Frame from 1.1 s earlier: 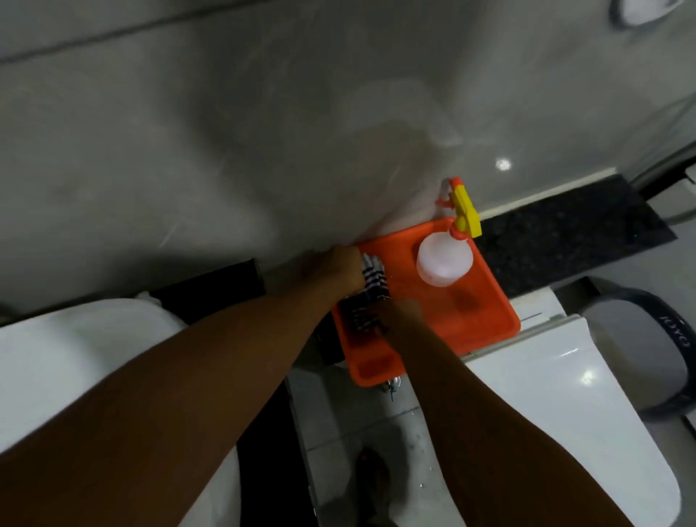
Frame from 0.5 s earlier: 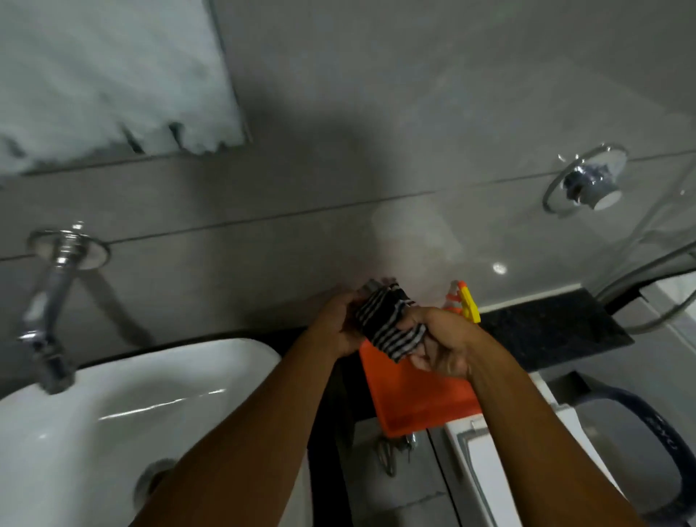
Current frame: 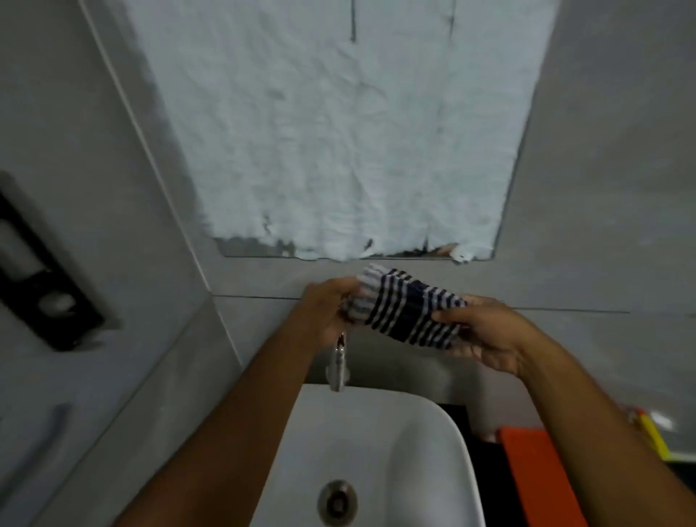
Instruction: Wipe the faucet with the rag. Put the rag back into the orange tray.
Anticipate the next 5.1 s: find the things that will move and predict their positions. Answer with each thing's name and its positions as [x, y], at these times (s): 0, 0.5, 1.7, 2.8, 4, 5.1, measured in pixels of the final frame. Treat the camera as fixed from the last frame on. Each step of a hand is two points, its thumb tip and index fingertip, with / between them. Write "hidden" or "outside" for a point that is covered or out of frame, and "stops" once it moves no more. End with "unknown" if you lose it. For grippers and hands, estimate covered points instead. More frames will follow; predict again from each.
black and white striped rag: [407, 308] [361, 305] [341, 363] [345, 365] [354, 434] [549, 490]
left hand: [364, 293]/[373, 289] [347, 297]/[336, 310] [355, 364]/[344, 350] [352, 370]/[339, 348] [333, 435]/[354, 421] [546, 473]/[544, 462]
right hand: [432, 322]/[424, 309] [379, 295]/[388, 290] [393, 309]/[403, 272] [391, 312]/[405, 271] [354, 424]/[361, 412] [557, 510]/[556, 510]

